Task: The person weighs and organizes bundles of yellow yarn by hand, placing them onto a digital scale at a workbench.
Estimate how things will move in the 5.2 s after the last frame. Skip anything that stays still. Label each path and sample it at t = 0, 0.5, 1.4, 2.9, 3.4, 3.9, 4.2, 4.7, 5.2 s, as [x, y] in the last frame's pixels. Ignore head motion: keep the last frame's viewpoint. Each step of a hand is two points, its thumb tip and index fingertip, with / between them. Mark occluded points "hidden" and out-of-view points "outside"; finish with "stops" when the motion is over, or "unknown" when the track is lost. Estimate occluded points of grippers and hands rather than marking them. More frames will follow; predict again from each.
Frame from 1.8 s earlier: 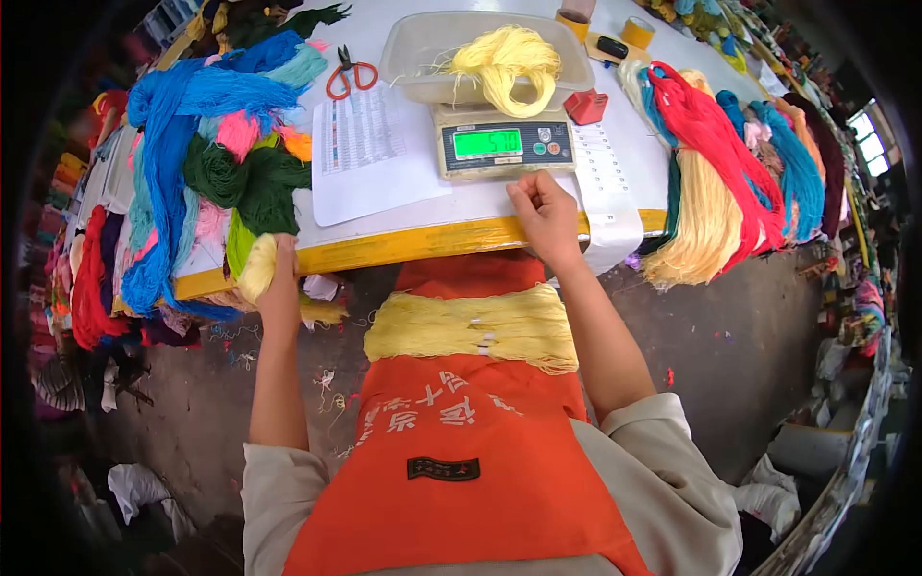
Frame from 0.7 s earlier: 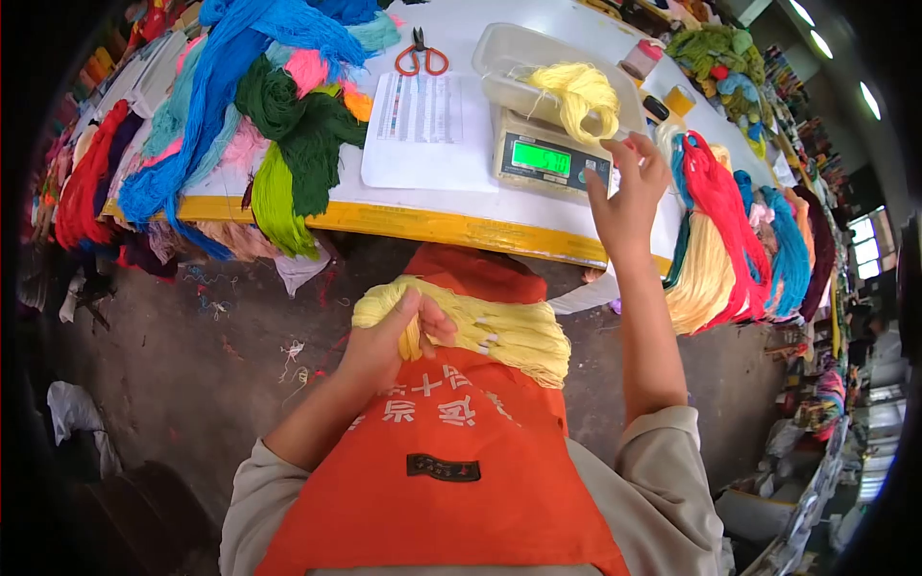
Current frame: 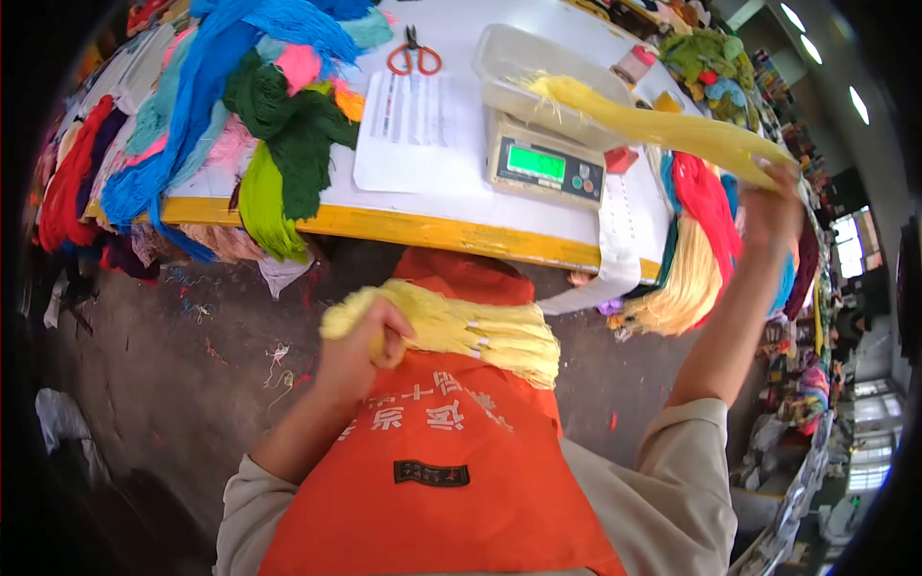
small yellow yarn skein: [684, 134] [568, 267] [508, 286] [594, 356] [527, 341] [514, 337] [510, 336] [515, 324] [501, 325]
folded yellow yarn hank: [350, 315] [476, 292] [436, 291] [300, 272] [477, 317] [466, 314] [463, 315] [466, 317] [465, 326]
left hand: [377, 300]/[399, 325] [543, 302]/[565, 292] [491, 291]/[493, 286] [311, 247]/[348, 214] [533, 340]/[540, 312] [519, 333]/[528, 320] [513, 334]/[524, 324] [518, 330]/[524, 313] [517, 337]/[521, 314]
right hand: [769, 180]/[767, 169] [569, 295]/[551, 281] [502, 298]/[491, 282] [549, 345]/[548, 344] [572, 331]/[571, 327] [615, 257]/[622, 245] [618, 261]/[624, 256] [552, 334]/[555, 330] [532, 334]/[537, 327]

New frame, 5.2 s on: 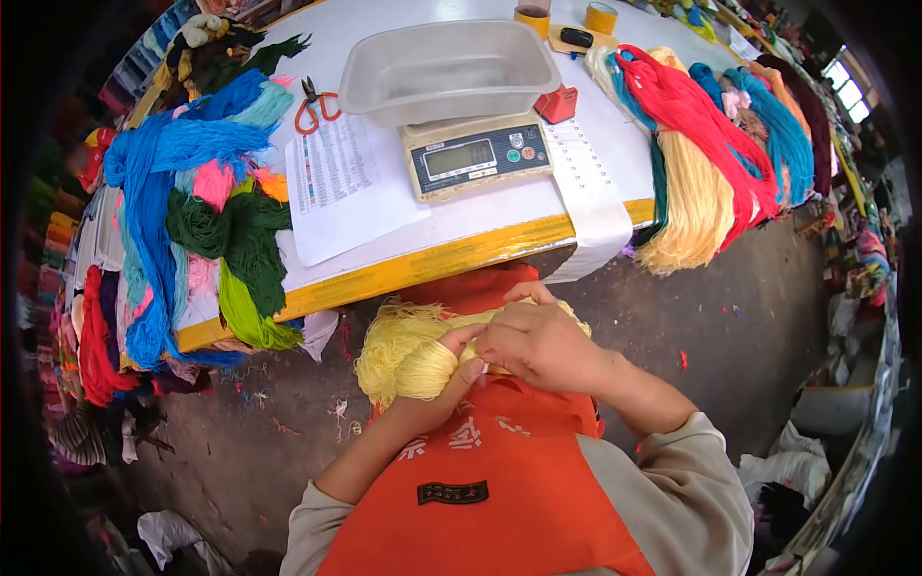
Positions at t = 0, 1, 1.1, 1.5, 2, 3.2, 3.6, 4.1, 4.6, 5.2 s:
small yellow yarn skein: [471, 350] [487, 350] [487, 349] [483, 351] [474, 348] [483, 354] [485, 363] [487, 353] [488, 350] [474, 367]
small white label: hidden [469, 341] [469, 340] [466, 342] [464, 342] [462, 369] [465, 373] [466, 363] [469, 359] hidden
left hand: [481, 364]/[485, 334] [475, 367]/[464, 315] [475, 367]/[464, 316] [475, 365]/[464, 317] [473, 361]/[470, 325] [453, 345]/[459, 377] [459, 353]/[459, 394] [461, 362]/[473, 367] [463, 364]/[473, 360] [457, 357]/[462, 375]
right hand: [491, 359]/[491, 351] [471, 353]/[467, 335] [470, 351]/[467, 335] [470, 349]/[466, 342] [469, 345]/[461, 342] [474, 369]/[464, 353] [472, 368]/[476, 362] [473, 359]/[480, 344] [475, 356]/[480, 343] [470, 351]/[473, 347]

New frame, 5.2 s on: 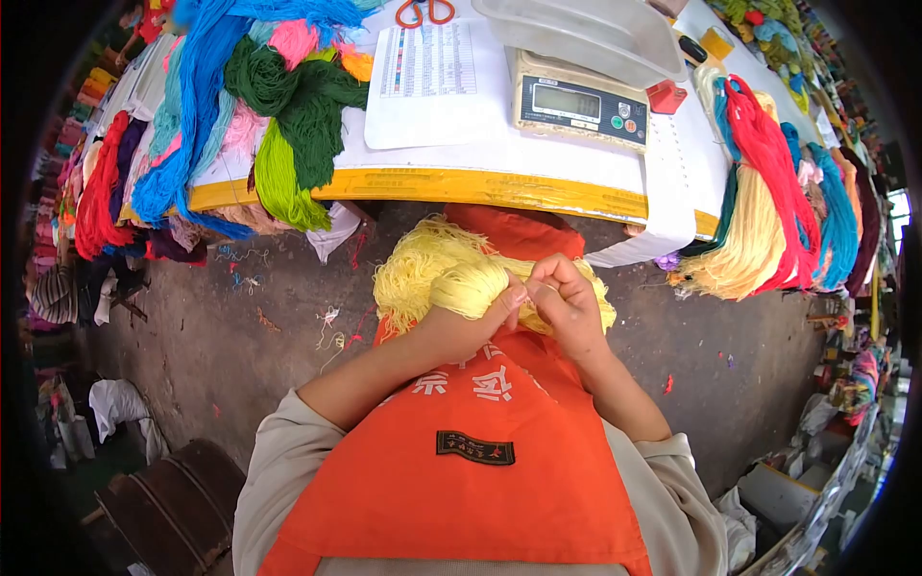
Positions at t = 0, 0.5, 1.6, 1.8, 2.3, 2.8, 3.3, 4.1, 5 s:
small yellow yarn skein: [530, 305] [509, 288] [511, 292] [512, 294] [509, 301] [507, 309] [510, 312] [511, 316] [511, 321]
folded yellow yarn hank: [468, 289] [449, 281] [447, 274] [448, 274] [449, 280] [452, 286] [454, 291] [454, 295] [457, 301]
left hand: [519, 289]/[514, 310] [502, 285]/[501, 297] [500, 281]/[504, 284] [502, 279]/[505, 284] [500, 282]/[499, 295] [499, 288]/[497, 301] [502, 295]/[502, 307] [502, 299]/[505, 303] [500, 304]/[503, 315]
right hand: [530, 288]/[535, 284] [507, 263]/[507, 271] [516, 278]/[508, 286] [518, 281]/[510, 289] [513, 289]/[507, 296] [509, 293]/[502, 302] [511, 297]/[505, 308] [511, 298]/[506, 310] [510, 305]/[504, 316]

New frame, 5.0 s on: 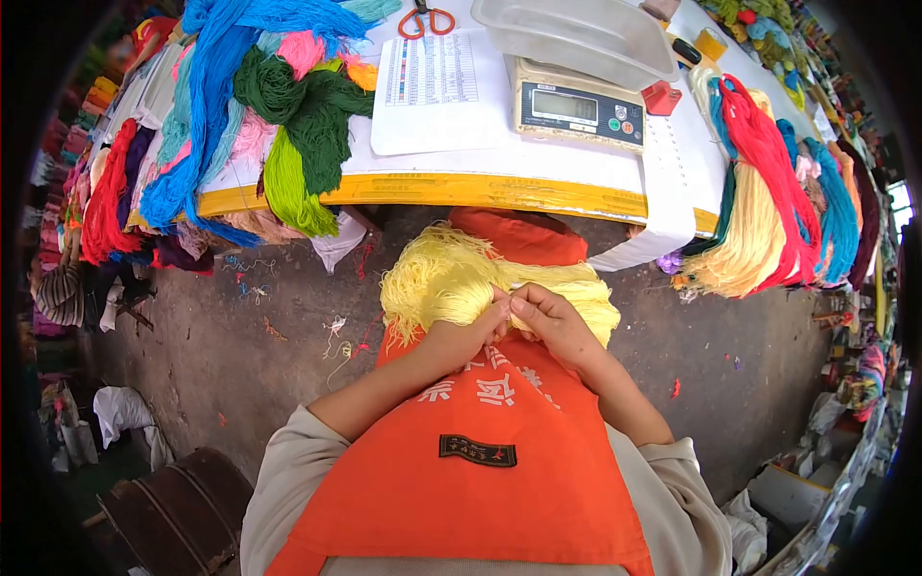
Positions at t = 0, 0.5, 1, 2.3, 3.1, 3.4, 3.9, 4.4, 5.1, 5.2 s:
small yellow yarn skein: [516, 318] [516, 315] [535, 269] [539, 289] [531, 275] stops
folded yellow yarn hank: [462, 300] [457, 294] [424, 240] [445, 258] [462, 272] stops
piece of clear tape: hidden hidden hidden hidden hidden hidden hidden hidden [633, 185] [611, 200]
left hand: [505, 302]/[508, 312] [504, 296]/[507, 303] [483, 240]/[495, 250] [491, 268]/[493, 267] [502, 289]/[502, 277] [502, 287]/[501, 276] [502, 287]/[500, 277] [504, 286]/[499, 274] [505, 280]/[505, 275] [505, 276]/[501, 272]
right hand: [514, 303]/[509, 314] [515, 303]/[512, 314] [561, 289]/[560, 288] [662, 161]/[661, 163] [674, 78]/[671, 87] [667, 83]/[666, 85] [678, 93]/[676, 92] [668, 99]/[667, 103] [635, 193]/[633, 192] [614, 204]/[614, 205]

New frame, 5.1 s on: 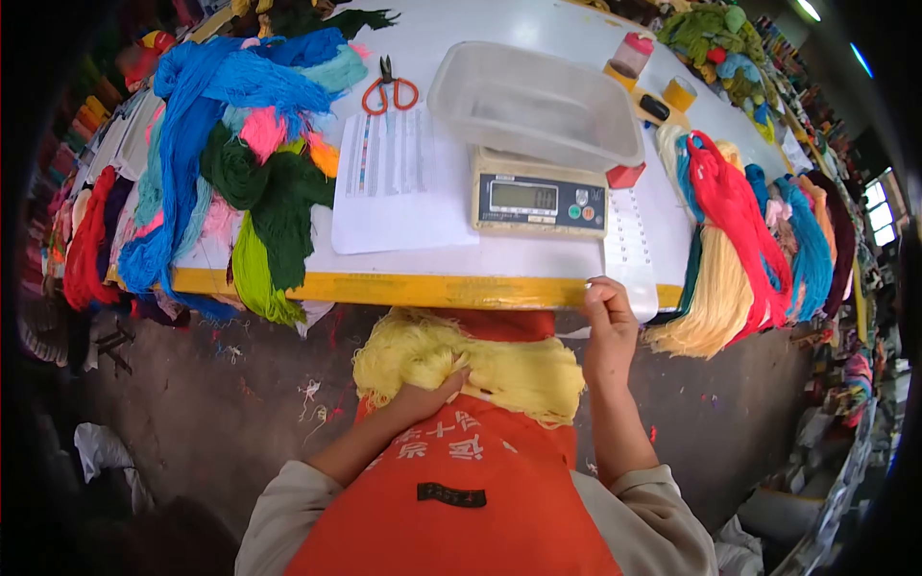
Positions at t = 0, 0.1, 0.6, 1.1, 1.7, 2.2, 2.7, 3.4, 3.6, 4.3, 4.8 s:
folded yellow yarn hank: [424, 364] [424, 362] [426, 361] [421, 354] [426, 357] [425, 365] [427, 378] [408, 360] [377, 340] [416, 357] [416, 357]
small white label: hidden hidden hidden hidden [486, 359] hidden hidden [501, 364] [508, 358] [487, 364] [484, 364]
piece of clear tape: [589, 285] [565, 305] [571, 280] [532, 333] [501, 361] [490, 351] hidden hidden hidden hidden hidden
left hand: [466, 374]/[466, 367] [466, 370]/[463, 364] [466, 367]/[461, 367] [464, 359]/[468, 373] [470, 355]/[486, 347] [476, 371]/[487, 379] [483, 382]/[471, 338] [452, 356]/[458, 337] [411, 327]/[427, 319] [471, 363]/[463, 327] [469, 363]/[464, 330]
right hand: [591, 293]/[589, 291] [568, 310]/[568, 310] [578, 286]/[572, 286] [539, 341]/[536, 340] [510, 369]/[508, 367] [489, 365]/[491, 355] [495, 363]/[500, 333] [512, 353]/[511, 333] [517, 349]/[518, 329] [498, 355]/[494, 351] [497, 355]/[488, 360]

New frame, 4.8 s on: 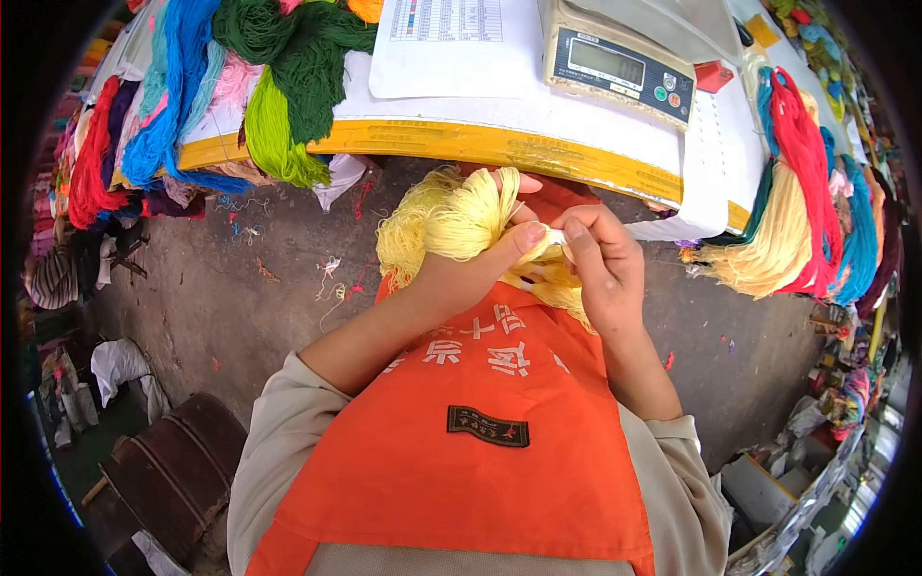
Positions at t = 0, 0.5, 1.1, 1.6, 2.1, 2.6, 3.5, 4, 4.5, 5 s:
small yellow yarn skein: [545, 242] [539, 269] [476, 283] [470, 362] [535, 292] [523, 244] hidden hidden hidden hidden
folded yellow yarn hank: [471, 216] [433, 198] [180, 202] [147, 292] [290, 231] [481, 223] [470, 240] [381, 77] [479, 80] [487, 87]
large bunch of labeled yellow yarn skeins: [550, 282] [550, 282] [550, 282] [550, 282] [550, 282] [517, 253] [579, 307] [796, 487] [884, 324] [848, 208]
small white label: [556, 236] [528, 268] [376, 272] [370, 368] [513, 284] hidden hidden hidden hidden hidden
left hand: [539, 231]/[537, 189] [480, 213]/[505, 200] [173, 218]/[239, 167] [141, 340]/[159, 295] [326, 238]/[338, 217] [519, 277]/[524, 203] [512, 289]/[519, 214] [456, 82]/[476, 62] [523, 84]/[527, 88] [523, 87]/[522, 88]
right hand: [572, 227]/[560, 231] [604, 252]/[601, 249] [695, 274]/[694, 288] [688, 304]/[690, 318] [689, 304]/[695, 310] [537, 270]/[545, 226] [540, 293]/[554, 276] unknown

